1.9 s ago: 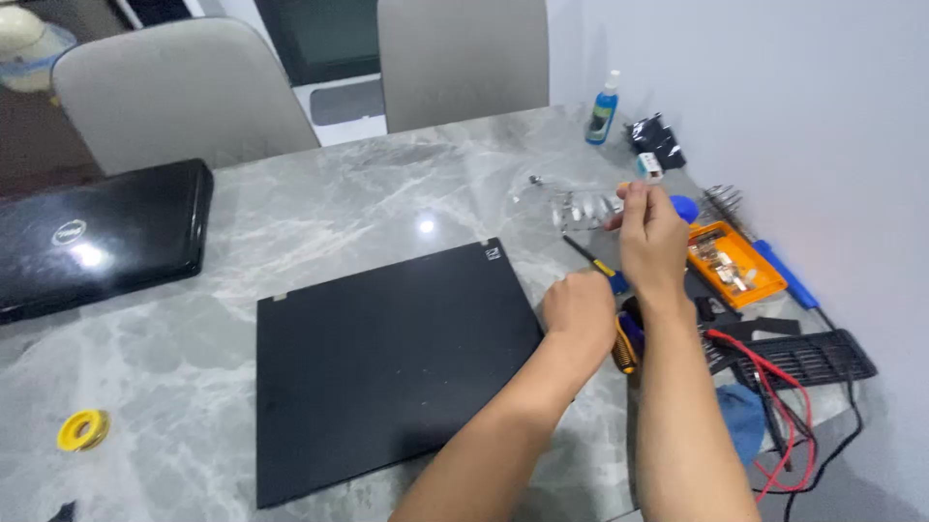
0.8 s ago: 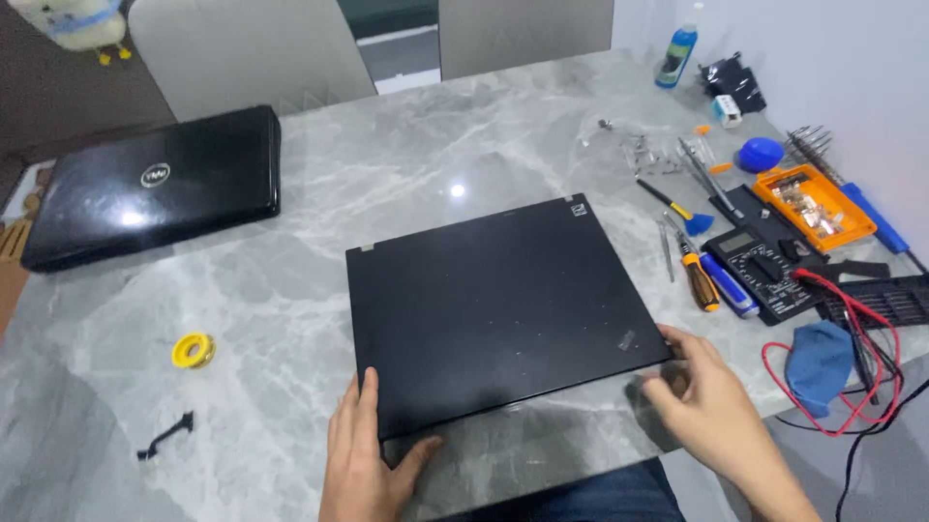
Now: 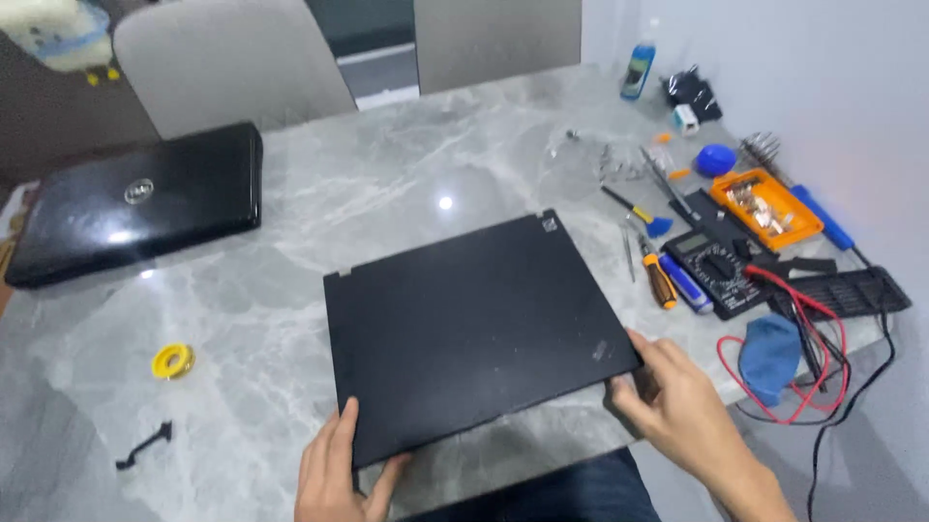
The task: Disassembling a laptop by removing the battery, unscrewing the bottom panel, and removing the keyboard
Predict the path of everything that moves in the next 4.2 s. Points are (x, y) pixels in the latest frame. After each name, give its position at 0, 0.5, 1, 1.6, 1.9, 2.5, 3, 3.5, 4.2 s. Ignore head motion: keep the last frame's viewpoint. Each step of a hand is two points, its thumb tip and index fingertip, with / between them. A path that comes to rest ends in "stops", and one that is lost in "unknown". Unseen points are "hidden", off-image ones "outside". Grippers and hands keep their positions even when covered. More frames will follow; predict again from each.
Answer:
black ThinkPad laptop: (472, 334) (472, 330) (455, 299) (438, 231) (434, 197) (437, 183) (428, 197) stops
left hand: (407, 452)/(353, 405) (396, 447)/(360, 400) (331, 367)/(265, 347) (309, 273)/(249, 237) (304, 187)/(258, 153) (237, 141)/(271, 130) (280, 137)/(280, 136) (278, 136)/(296, 153) (289, 130)/(291, 126)
right hand: (611, 386)/(616, 331) (631, 386)/(623, 323) (641, 307)/(638, 259) (612, 204)/(617, 160) (587, 109)/(585, 92) (539, 49)/(537, 67) (560, 68)/(545, 77) (557, 81)/(536, 66) (556, 73)/(533, 74)

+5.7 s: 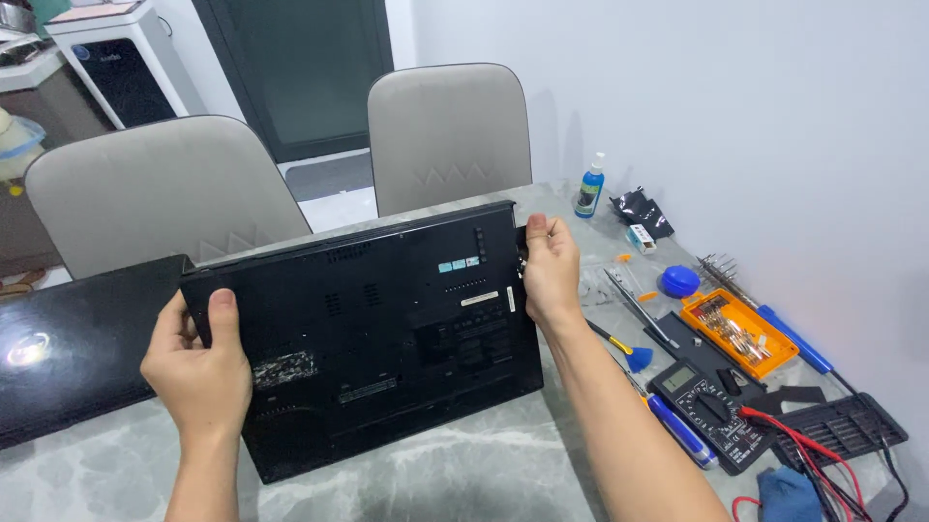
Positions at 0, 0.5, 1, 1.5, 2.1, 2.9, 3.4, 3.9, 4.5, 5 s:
hard drive in black caddy: hidden hidden (526, 235) (528, 238) (535, 237) (540, 238) (540, 238) (547, 237) (549, 238) (594, 228)
left hand: (221, 292)/(213, 285) (219, 294)/(207, 286) (217, 295)/(208, 285) (217, 296)/(214, 300) (212, 301)/(209, 287) (215, 303)/(195, 288) (213, 303)/(191, 289) stops
right hand: (537, 214)/(536, 242) (524, 224)/(512, 224) (552, 213)/(532, 234) (533, 224)/(517, 230) (576, 221)/(546, 227) (557, 222)/(535, 218) (537, 233)/(519, 226) (570, 226)/(544, 215) (558, 230)/(533, 220) (622, 216)/(590, 202)

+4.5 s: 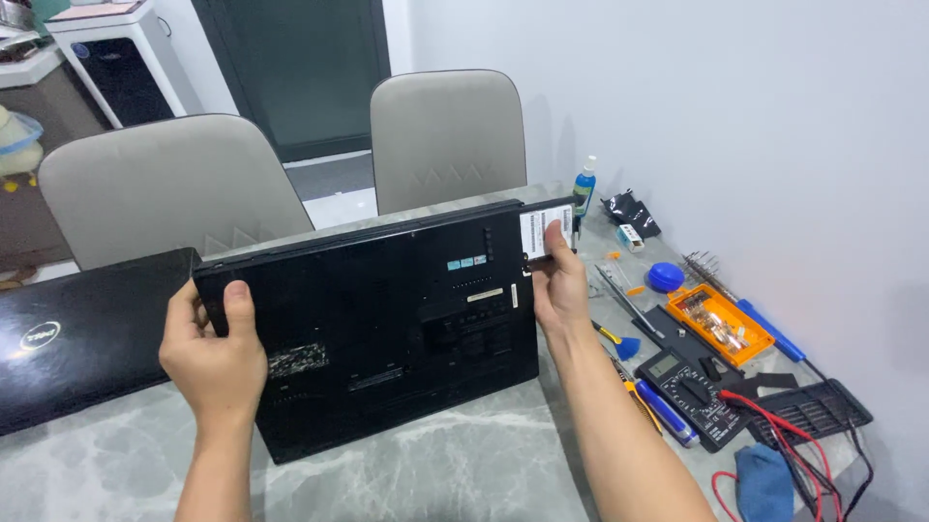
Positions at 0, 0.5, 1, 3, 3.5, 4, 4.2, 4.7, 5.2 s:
black ThinkPad laptop: (377, 331) (384, 330) hidden hidden hidden outside outside stops
hard drive in black caddy: (547, 231) (589, 222) (691, 161) (533, 381) (512, 449) (496, 477) outside outside outside
right hand: (556, 223)/(533, 214) (615, 210)/(585, 197) (688, 179)/(694, 137) (530, 378)/(534, 341) (512, 436)/(516, 413) (502, 467)/(505, 439) outside (654, 505)/(648, 504) (649, 476)/(650, 479)

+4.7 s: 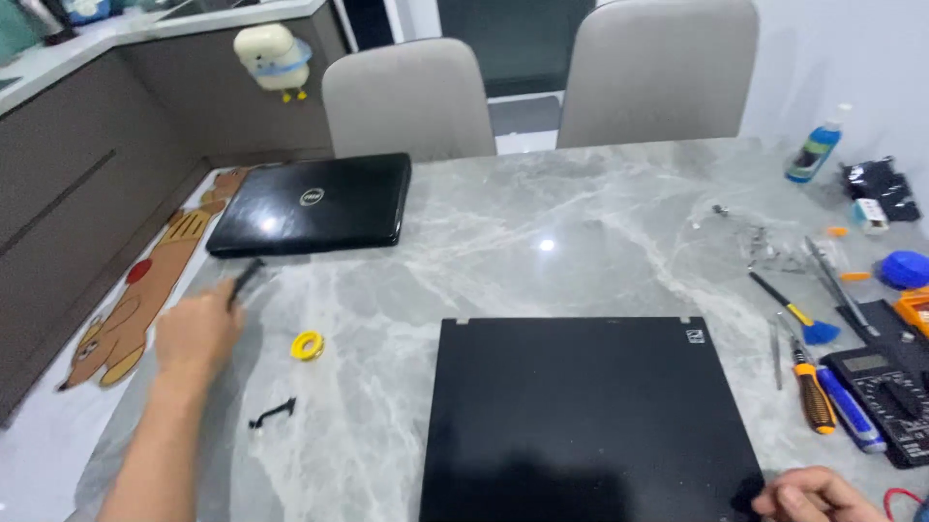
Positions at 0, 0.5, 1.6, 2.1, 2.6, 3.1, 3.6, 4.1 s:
black ThinkPad laptop: (588, 428) (588, 428) (588, 428) (588, 428) (586, 424) (602, 419) (591, 396) (585, 333)
hard drive in black caddy: (244, 281) (277, 279) (262, 278) stops
left hand: (239, 303)/(232, 298) (258, 302)/(268, 278) outside/(524, 436) outside/(527, 439) outside/(525, 439) (548, 500)/(507, 421) (527, 332)/(463, 309) (539, 138)/(491, 157)
right hand: (785, 486)/(778, 483) (789, 461)/(789, 464) (788, 491)/(758, 469) outside/(772, 490) outside/(775, 495) outside/(861, 465) outside/(761, 463) (725, 512)/(754, 452)

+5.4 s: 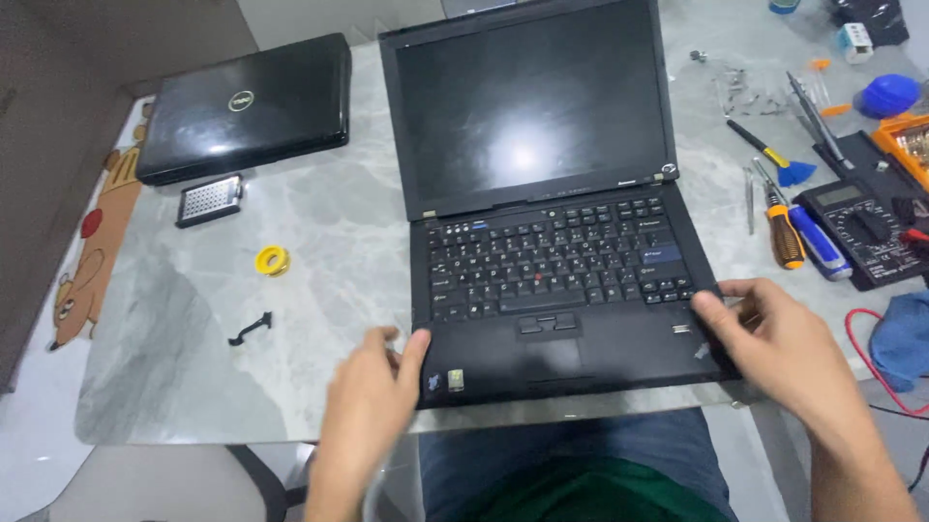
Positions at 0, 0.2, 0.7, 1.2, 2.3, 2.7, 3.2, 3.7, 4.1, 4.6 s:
black ThinkPad laptop: (544, 218) (533, 219) (531, 219) (528, 218) (510, 126) (507, 121) (519, 110) (514, 110) (524, 114) (525, 110)
left hand: (419, 332)/(400, 333) (378, 360)/(394, 342) (369, 334)/(373, 315) (398, 337)/(366, 294) (332, 95)/(367, 136) (340, 71)/(360, 123) (313, 54)/(333, 87) (344, 51)/(350, 40) (311, 46)/(348, 56) (322, 62)/(326, 101)
right hand: (700, 302)/(714, 302) (742, 294)/(718, 283) (756, 262)/(724, 244) (795, 284)/(763, 234) outside/(713, 10) outside/(683, 1) outside/(685, 8) outside outside outside

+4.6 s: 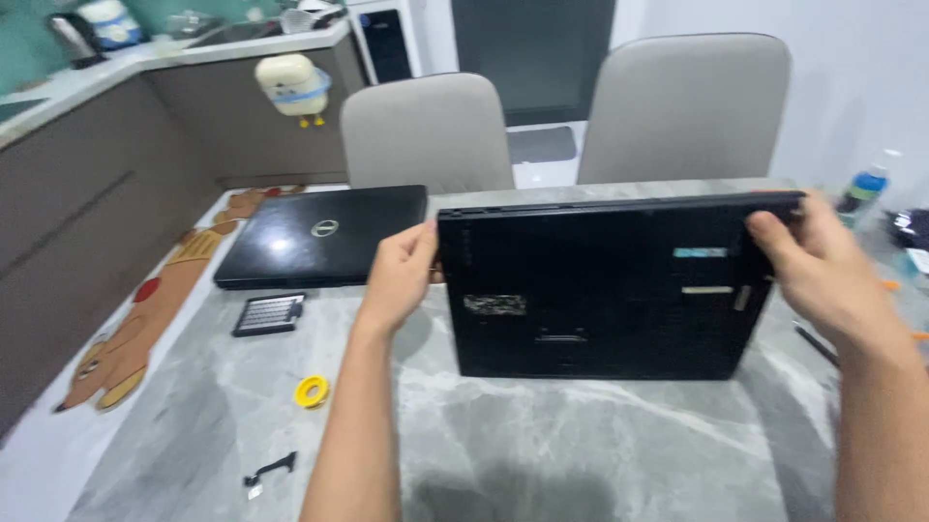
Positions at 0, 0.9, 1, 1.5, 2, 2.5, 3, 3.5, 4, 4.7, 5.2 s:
black ThinkPad laptop: (610, 290) (597, 281) (598, 281) (590, 283) (555, 282) (552, 278) (553, 277) (578, 287) (598, 281) (600, 261) (604, 263)
slim silver screwdriver with dark handle: (900, 347) (900, 347) (900, 347) (900, 347) (900, 347) (900, 347) (900, 347) (917, 319) (755, 249) (719, 215) (718, 214)
left hand: (434, 225)/(429, 258) (439, 215)/(431, 261) (441, 221)/(440, 258) (427, 229)/(456, 244) (452, 218)/(455, 232) (453, 217)/(455, 255) (450, 217)/(447, 261) (461, 220)/(459, 234) (504, 184)/(497, 171) (544, 185)/(536, 188) (544, 185)/(536, 187)
right hand: (760, 219)/(758, 199) (746, 198)/(734, 240) (745, 199)/(741, 234) (742, 207)/(746, 222) outside (900, 462)/(909, 476) outside (916, 341)/outside (771, 249)/(763, 257) (736, 199)/(733, 225) (734, 197)/(732, 233)

